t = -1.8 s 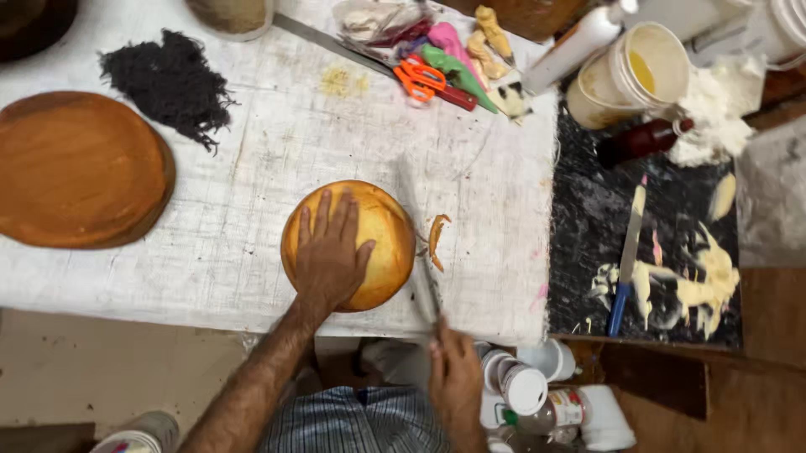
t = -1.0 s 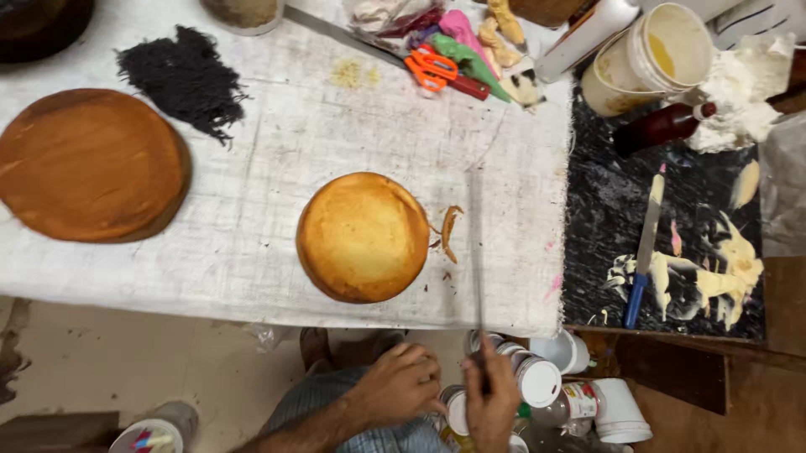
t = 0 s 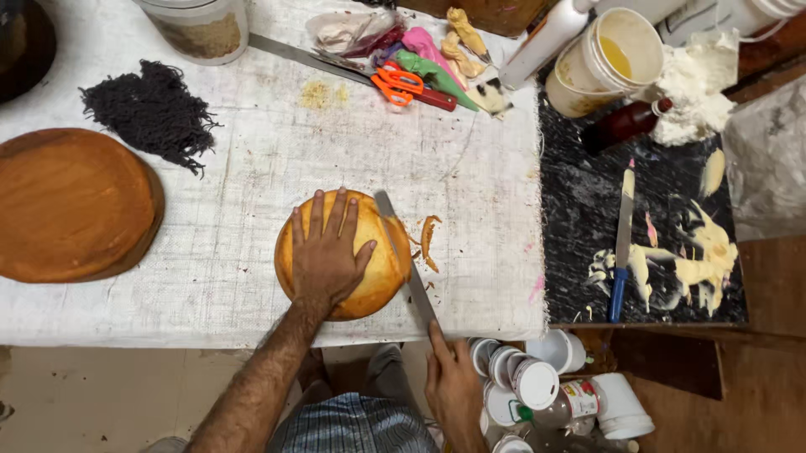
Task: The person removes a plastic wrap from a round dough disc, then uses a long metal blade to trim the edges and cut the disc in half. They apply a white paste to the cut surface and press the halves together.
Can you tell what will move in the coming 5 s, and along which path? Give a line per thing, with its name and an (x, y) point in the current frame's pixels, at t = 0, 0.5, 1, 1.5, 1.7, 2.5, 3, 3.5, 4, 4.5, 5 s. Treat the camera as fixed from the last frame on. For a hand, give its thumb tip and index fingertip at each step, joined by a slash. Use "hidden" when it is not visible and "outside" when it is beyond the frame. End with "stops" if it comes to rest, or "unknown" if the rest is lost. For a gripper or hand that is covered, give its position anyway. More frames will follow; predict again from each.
round golden sponge cake: (343, 255) (333, 256) (337, 242) (333, 240) (327, 246) (336, 251) (338, 253) (342, 250) (344, 251) (336, 248) (338, 249)
long serrated knife with dark handle: (414, 279) (448, 279) (381, 234) (383, 225) (419, 283) (391, 258) (416, 285) (392, 239) (420, 222) (386, 243) (413, 266)
left hand: (374, 241)/(353, 198) (377, 234)/(365, 203) (356, 215)/(315, 178) (356, 220)/(325, 180) (353, 222)/(315, 185) (354, 232)/(321, 194) (353, 233)/(318, 198) (372, 233)/(338, 193) (365, 226)/(329, 189) (363, 233)/(326, 195) (371, 234)/(329, 195)
right hand: (429, 347)/(432, 315) (447, 331)/(447, 313) (418, 315)/(409, 275) (416, 297)/(413, 265) (434, 349)/(439, 314) (424, 334)/(416, 293) (436, 351)/(438, 313) (420, 321)/(419, 286) (434, 297)/(439, 267) (420, 313)/(413, 280) (430, 332)/(431, 298)

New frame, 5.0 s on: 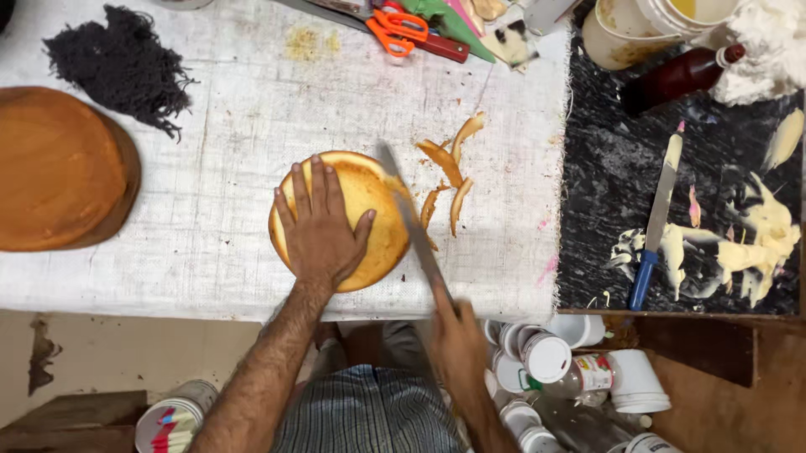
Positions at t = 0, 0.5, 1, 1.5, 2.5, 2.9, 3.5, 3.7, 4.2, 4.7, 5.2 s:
round golden sponge cake: (341, 221) (343, 220) (341, 215) (341, 223) (336, 216) (332, 216) (327, 221) (320, 217) (323, 222) (319, 222) (310, 219)
long serrated knife with dark handle: (421, 242) (467, 248) (411, 203) (423, 269) (414, 250) (405, 223) (403, 233) (410, 293) (409, 283) (405, 267) (397, 253)
left hand: (373, 209)/(328, 165) (396, 176)/(367, 137) (407, 195)/(392, 169) (404, 187)/(385, 165) (400, 183)/(382, 172) (395, 179)/(379, 167) (392, 178)/(371, 171) (375, 167)/(356, 160) (387, 183)/(369, 176) (381, 178)/(358, 171) (379, 175)/(351, 166)
right hand: (436, 312)/(439, 277) (457, 311)/(452, 313) (416, 263)/(422, 262) (427, 327)/(433, 328) (419, 310)/(425, 302) (417, 287)/(419, 280) (411, 296)/(416, 289) (414, 343)/(420, 344) (415, 336)/(421, 330) (414, 322)/(418, 311) (408, 310)/(412, 305)

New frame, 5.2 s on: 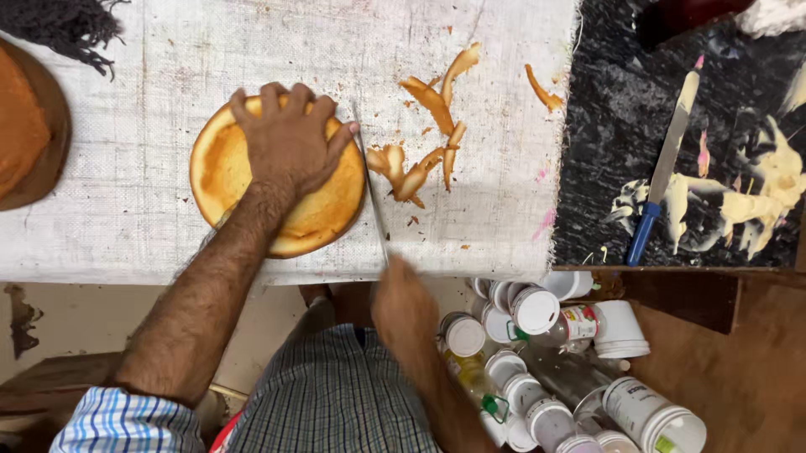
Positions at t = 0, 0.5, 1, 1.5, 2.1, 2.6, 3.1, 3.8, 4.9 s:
round golden sponge cake: (277, 175) (279, 184) (273, 184) (266, 186) (253, 181) (254, 184) (245, 180) (243, 180) (229, 183)
long serrated knife with dark handle: (377, 214) (378, 217) (371, 216) (363, 212) (363, 238) (362, 243) (352, 229) (363, 254) (338, 225)
left hand: (355, 125)/(323, 113) (351, 130)/(328, 116) (349, 130)/(320, 120) (342, 128)/(311, 118) (323, 120)/(291, 111) (318, 123)/(290, 116) (305, 120)/(283, 114) (286, 108)/(260, 103) (287, 115)/(256, 104)
right hand: (388, 276)/(392, 270) (389, 277)/(394, 269) (386, 278)/(391, 262) (378, 279)/(384, 263) (375, 298)/(384, 285) (377, 294)/(381, 284) (369, 288)/(374, 273) (375, 316)/(383, 311) (359, 294)/(365, 285)

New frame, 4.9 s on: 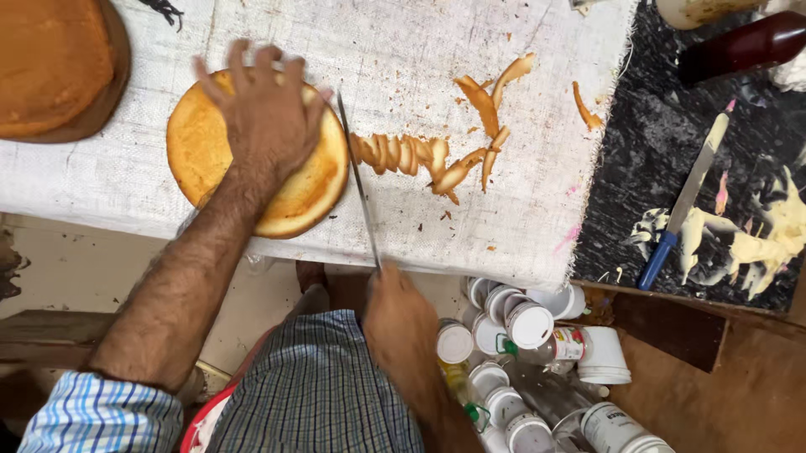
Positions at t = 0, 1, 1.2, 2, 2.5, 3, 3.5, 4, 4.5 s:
round golden sponge cake: (258, 154) (253, 155) (249, 156) (245, 157) (246, 161) (241, 163) (232, 162) (244, 162) (253, 170)
long serrated knife with dark handle: (364, 210) (371, 241) (353, 182) (366, 246) (366, 250) (364, 247) (355, 231) (347, 195) (348, 185)
left hand: (328, 90)/(295, 75) (313, 87)/(270, 70) (326, 101)/(288, 84) (308, 89)/(256, 69) (310, 94)/(260, 80) (297, 92)/(249, 80) (299, 100)/(255, 84) (328, 148)/(302, 96) (302, 112)/(253, 90)
right hand: (379, 282)/(384, 274) (381, 315)/(389, 317) (373, 261)/(375, 251) (378, 311)/(385, 308) (377, 311)/(385, 305) (375, 308)/(383, 304) (369, 293)/(376, 284) (363, 268)/(369, 261) (366, 265)/(370, 259)

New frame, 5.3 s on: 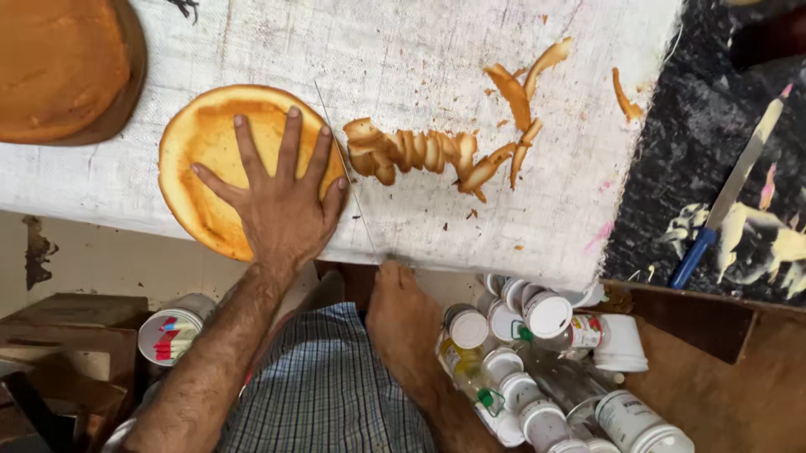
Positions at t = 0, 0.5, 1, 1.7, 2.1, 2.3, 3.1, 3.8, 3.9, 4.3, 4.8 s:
round golden sponge cake: (251, 172) (245, 169) (243, 170) (257, 178) (337, 162) (333, 153) (310, 128) (331, 117) stops
long serrated knife with dark handle: (356, 201) (352, 186) (343, 169) (394, 228) (447, 223) (430, 218) (407, 244) (468, 203) (466, 210) (429, 158) (411, 190)
left hand: (345, 179)/(326, 132) (342, 175)/(324, 129) (340, 176)/(322, 129) (249, 212)/(168, 195) (376, 179)/(346, 115) (410, 179)/(400, 113) (283, 169)/(276, 122) (329, 118)/(260, 44) (349, 141)/(283, 73) (390, 115)/(361, 39) (388, 116)/(360, 42)
right hand: (380, 276)/(386, 274) (376, 258)/(380, 252) (365, 251)/(370, 248) (398, 285)/(402, 284) (437, 285)/(451, 269) (410, 289)/(438, 258) (396, 299)/(408, 266) (461, 277)/(469, 253) (461, 268)/(455, 265) (426, 231)/(412, 237) (405, 257)/(395, 262)

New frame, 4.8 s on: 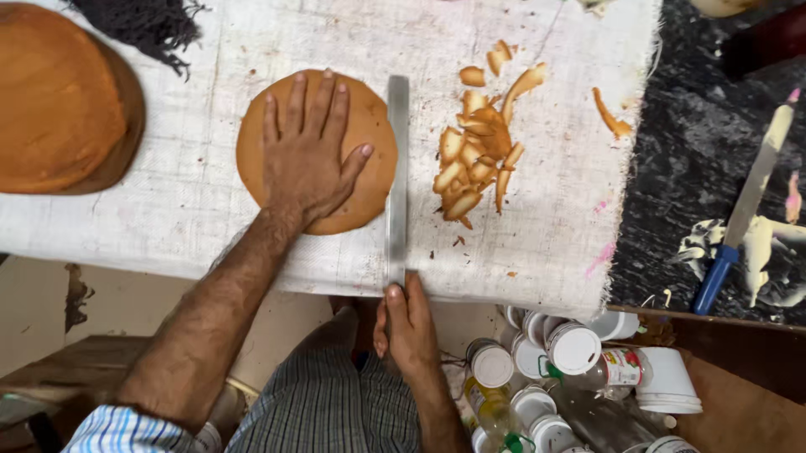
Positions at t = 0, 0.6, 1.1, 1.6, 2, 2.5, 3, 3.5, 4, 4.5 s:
round golden sponge cake: (317, 152) (316, 158) (324, 153) (320, 154) (322, 145) (324, 143) (326, 150) (334, 177) (343, 169) (366, 183)
long serrated knife with dark handle: (397, 214) (374, 191) (388, 233) (359, 232) (337, 245) (312, 254) (389, 247) (580, 267) (676, 245) (637, 176)
blue-handled icing spatula: (748, 201) (748, 201) (748, 201) (748, 201) (748, 201) (748, 201) (748, 201) (748, 201) (748, 201) (753, 217)
thin brown sheet of cake crust: hidden hidden hidden hidden hidden hidden (388, 137) (574, 162) (536, 171) (536, 171)
left hand: (369, 147)/(340, 85) (364, 149)/(340, 90) (353, 149)/(344, 100) (348, 144)/(336, 96) (257, 144)/(245, 108) (252, 145)/(242, 111) (260, 128)/(242, 101) (416, 113)/(417, 95) (414, 168)/(367, 105) (424, 170)/(380, 109)
right hand: (392, 278)/(384, 284) (384, 260)/(375, 266) (399, 291)/(390, 292) (374, 301)/(368, 300) (360, 310)/(353, 303) (346, 330)/(341, 328) (415, 314)/(407, 313) (595, 362)/(570, 347) (637, 320)/(644, 304) (704, 273)/(753, 264)

